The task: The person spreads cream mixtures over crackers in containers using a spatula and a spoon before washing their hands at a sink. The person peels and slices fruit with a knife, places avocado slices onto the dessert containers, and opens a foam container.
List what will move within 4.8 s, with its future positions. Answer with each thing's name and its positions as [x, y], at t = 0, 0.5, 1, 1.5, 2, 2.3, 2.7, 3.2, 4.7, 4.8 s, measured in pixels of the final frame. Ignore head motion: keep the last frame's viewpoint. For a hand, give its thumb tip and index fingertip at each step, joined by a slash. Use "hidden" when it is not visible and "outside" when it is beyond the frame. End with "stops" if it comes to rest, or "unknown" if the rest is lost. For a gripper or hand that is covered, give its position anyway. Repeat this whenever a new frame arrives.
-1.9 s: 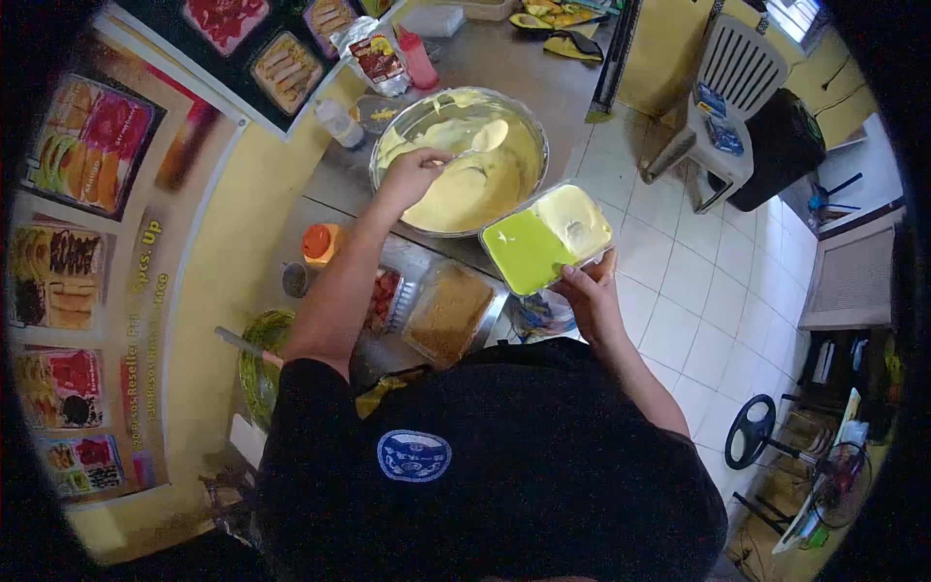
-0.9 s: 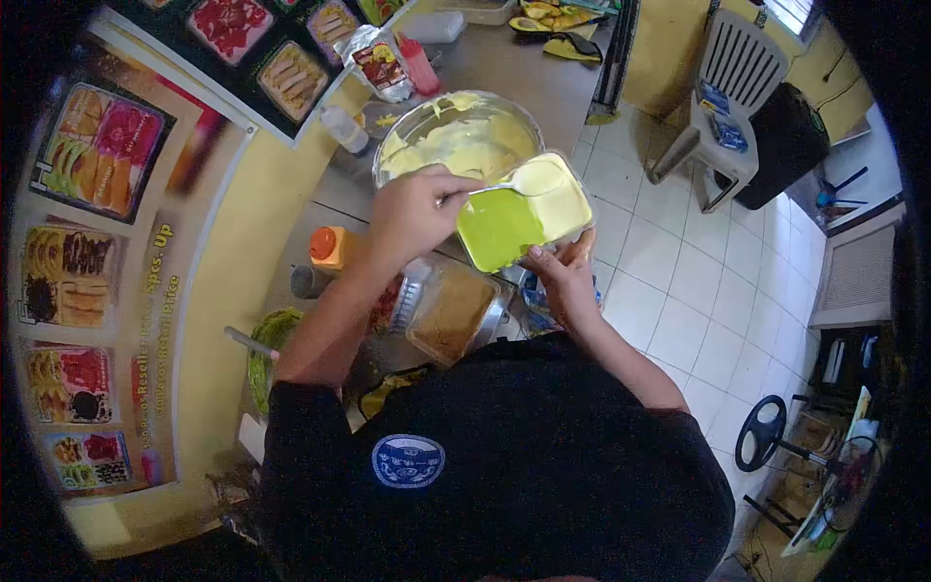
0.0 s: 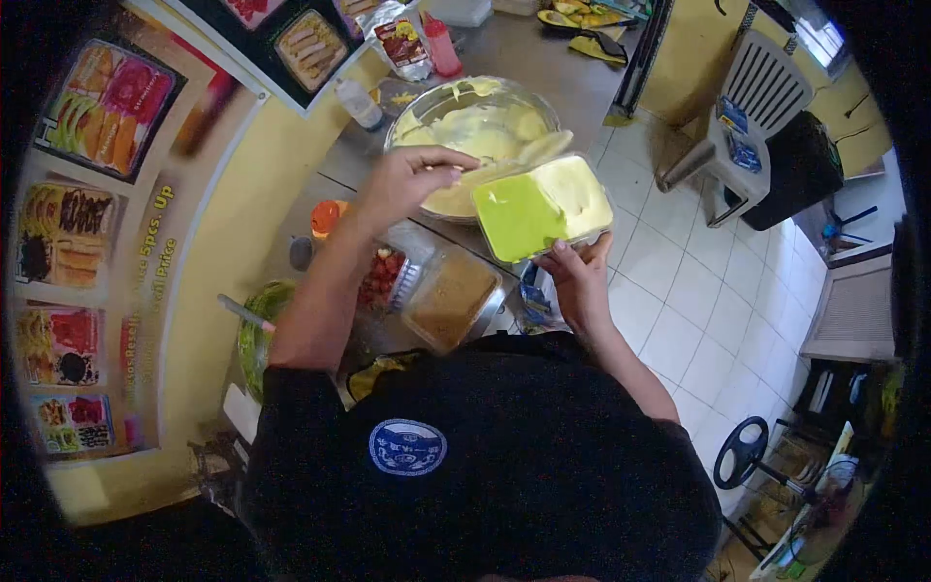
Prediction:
metal spoon coated in yellow cream: [516, 157] [436, 193] hidden hidden hidden hidden hidden hidden hidden hidden
container of green and yellow cream: [543, 208] [537, 263] [362, 419] [340, 499] [342, 494] [342, 494] [342, 494] [342, 494] [337, 481] [337, 481]
black and yellow cloth: [384, 372] [384, 372] [384, 372] [384, 372] [384, 372] [392, 388] [414, 380] stops
left hand: [453, 182]/[469, 172] [421, 195]/[406, 183] [308, 446]/[320, 427] [307, 512]/[320, 507] [311, 527]/[311, 522] [331, 502]/[328, 493] [404, 421]/[394, 407] [327, 527]/[328, 526] [333, 524]/[333, 518] [333, 523]/[332, 518]
right hand: [558, 245]/[587, 216] [550, 302]/[580, 272] [376, 450]/[386, 416] [347, 503]/[358, 490] [352, 474]/[347, 460] [403, 408]/[396, 391] [385, 412]/[385, 393] [364, 482]/[357, 469] [346, 473]/[336, 458] [346, 473]/[335, 458]

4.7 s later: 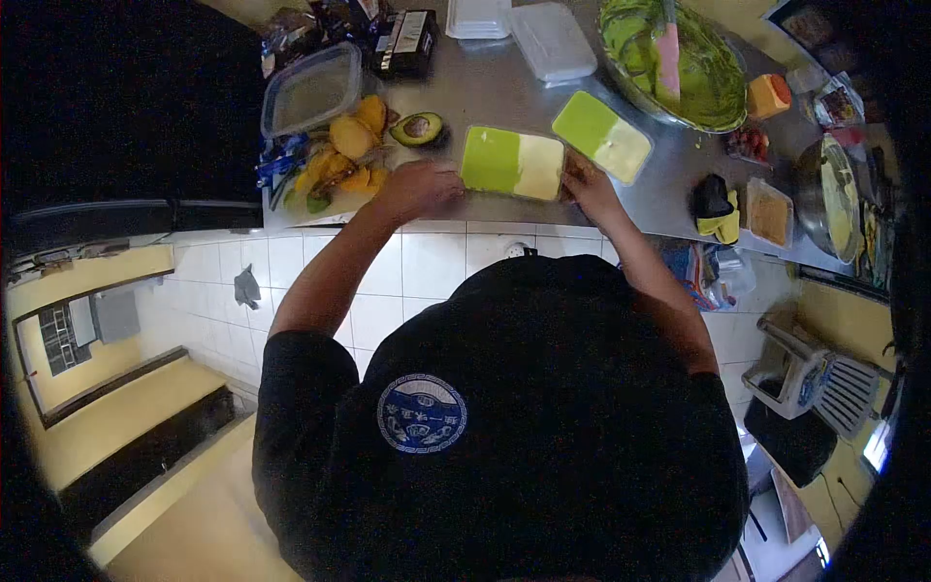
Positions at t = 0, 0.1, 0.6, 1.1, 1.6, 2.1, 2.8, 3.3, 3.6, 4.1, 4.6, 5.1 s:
metal spoon coated in green cream: hidden hidden hidden hidden hidden hidden hidden [717, 105] [690, 63] [513, 176] [505, 154] [495, 164]
left hand: [453, 192]/[456, 187] [457, 191]/[455, 186] [502, 202]/[503, 194] [693, 218]/[691, 206] [743, 151]/[737, 143] [646, 67]/[635, 61] [627, 51]/[619, 45] [686, 110]/[688, 108] [665, 104]/[660, 86] [501, 223]/[496, 207] [497, 205]/[492, 190] [488, 197]/[481, 183]
right hand: [561, 172]/[562, 149] [561, 171]/[561, 147] [562, 173]/[560, 154] [721, 209]/[729, 196] [729, 203]/[740, 178] [758, 191]/[762, 163] [757, 210]/[757, 186] [764, 219]/[762, 200] [759, 215]/[757, 195] [745, 221]/[741, 200] [748, 227]/[743, 207] [750, 228]/[746, 210]

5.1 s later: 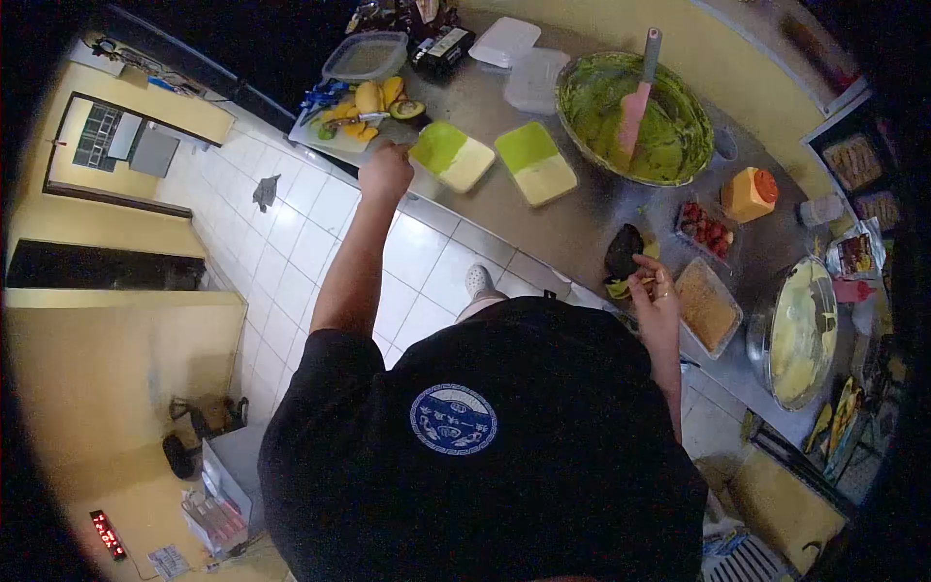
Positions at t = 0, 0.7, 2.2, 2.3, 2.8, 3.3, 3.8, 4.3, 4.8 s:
black and yellow cloth: [626, 260] [626, 260] [626, 260] [626, 260] [626, 260] [626, 260] [627, 260] [626, 262] [645, 259]
metal spoon coated in green cream: [420, 141] [429, 143] [432, 165] [429, 159] [446, 147] [449, 123] [453, 98] hidden hidden
left hand: [401, 159]/[406, 151] [405, 172]/[412, 164] [408, 180]/[406, 178] [405, 179]/[402, 176] [428, 153]/[424, 153] [423, 131]/[419, 131] [431, 131]/[437, 122] [608, 144]/[607, 128] [634, 252]/[637, 234]
right hand: [633, 280]/[636, 260] [632, 274]/[635, 255] [631, 275]/[635, 255] [630, 274]/[634, 254] [630, 274]/[632, 254] [624, 272]/[625, 251] [634, 279]/[648, 256] [624, 281]/[633, 265] [657, 266]/[665, 247]

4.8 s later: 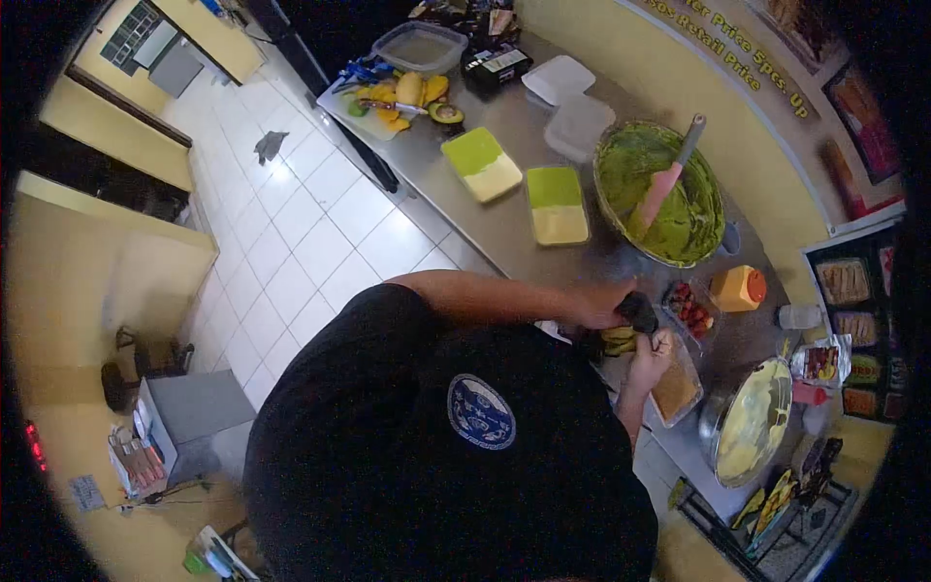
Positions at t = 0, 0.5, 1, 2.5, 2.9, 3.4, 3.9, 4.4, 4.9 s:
black and yellow cloth: [628, 323] [624, 300] stops
clear tub of brown cracker crumbs: [675, 383] [675, 383] [675, 383] [555, 286] [560, 284] [558, 272] [540, 242] [501, 217] [506, 221]
left hand: [626, 318]/[632, 301] [439, 116]/[446, 101] [397, 80]/[402, 76] [548, 289]/[557, 286] [548, 177]/[551, 176] [562, 174]/[568, 170] [525, 259]/[538, 254] [481, 143]/[487, 146] [474, 138]/[475, 133]
right hand: [640, 334]/[652, 319] [593, 246]/[618, 231] [599, 265]/[622, 269] [551, 320]/[552, 311] [551, 320]/[549, 311] [551, 310]/[548, 305] [528, 276]/[526, 270] [505, 261]/[504, 260] [513, 269]/[512, 268]

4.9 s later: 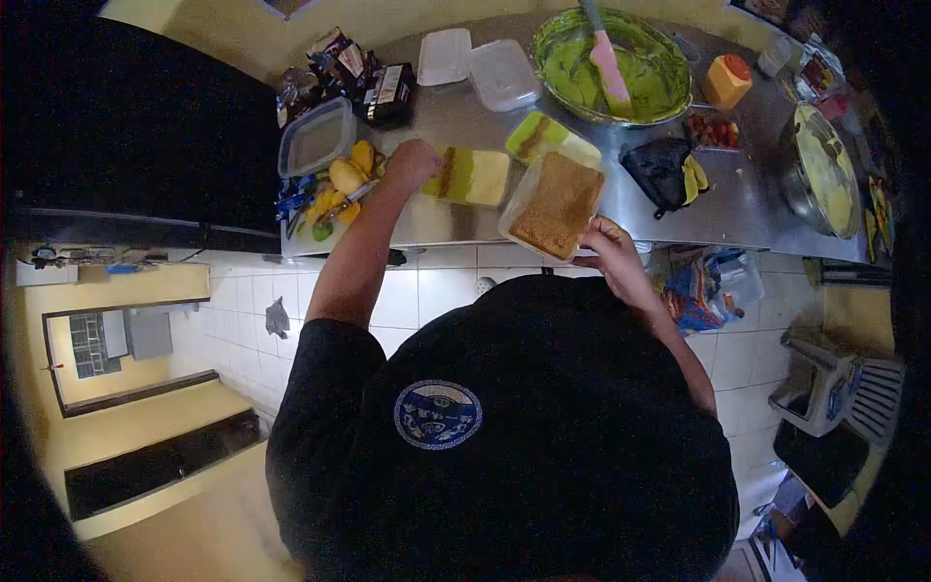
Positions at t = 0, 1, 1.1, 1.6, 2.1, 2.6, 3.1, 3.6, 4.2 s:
clear tub of brown cracker crumbs: [554, 205] [754, 213] [748, 207] [697, 228] hidden hidden hidden hidden hidden
left hand: [437, 164]/[433, 159] [581, 187]/[583, 178] [565, 192]/[566, 184] [387, 335]/[389, 331] [375, 468]/[378, 471] [317, 447]/[320, 448] [296, 428]/[300, 429] [172, 319]/[175, 320] [151, 199]/[154, 200]
right hand: [584, 235]/[582, 234] [744, 245]/[752, 238] [745, 240]/[755, 233] [511, 253]/[512, 218] [439, 297]/[440, 289] [276, 307]/[278, 307] [216, 297]/[219, 294] [160, 280]/[166, 282] [141, 245]/[144, 242]

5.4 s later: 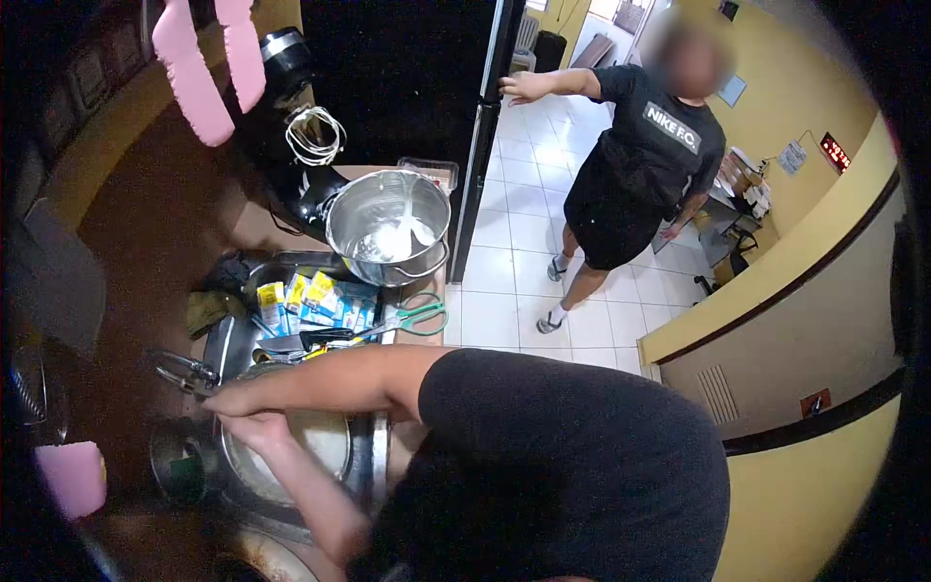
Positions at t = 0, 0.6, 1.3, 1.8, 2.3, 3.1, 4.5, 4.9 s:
left hand: [216, 404]/[218, 384] [260, 381]/[245, 356] [228, 394]/[203, 386] [227, 399]/[205, 387] [223, 406]/[221, 388] [221, 386]/[220, 370] [302, 382]/[279, 360] [457, 332]/[447, 305]
right hand: [206, 432]/[205, 415] [229, 389]/[233, 386] [219, 384]/[216, 402] [235, 395]/[227, 398] [216, 401]/[212, 388] [253, 362]/[242, 372] [551, 294]/[523, 301] [803, 285]/[796, 291]

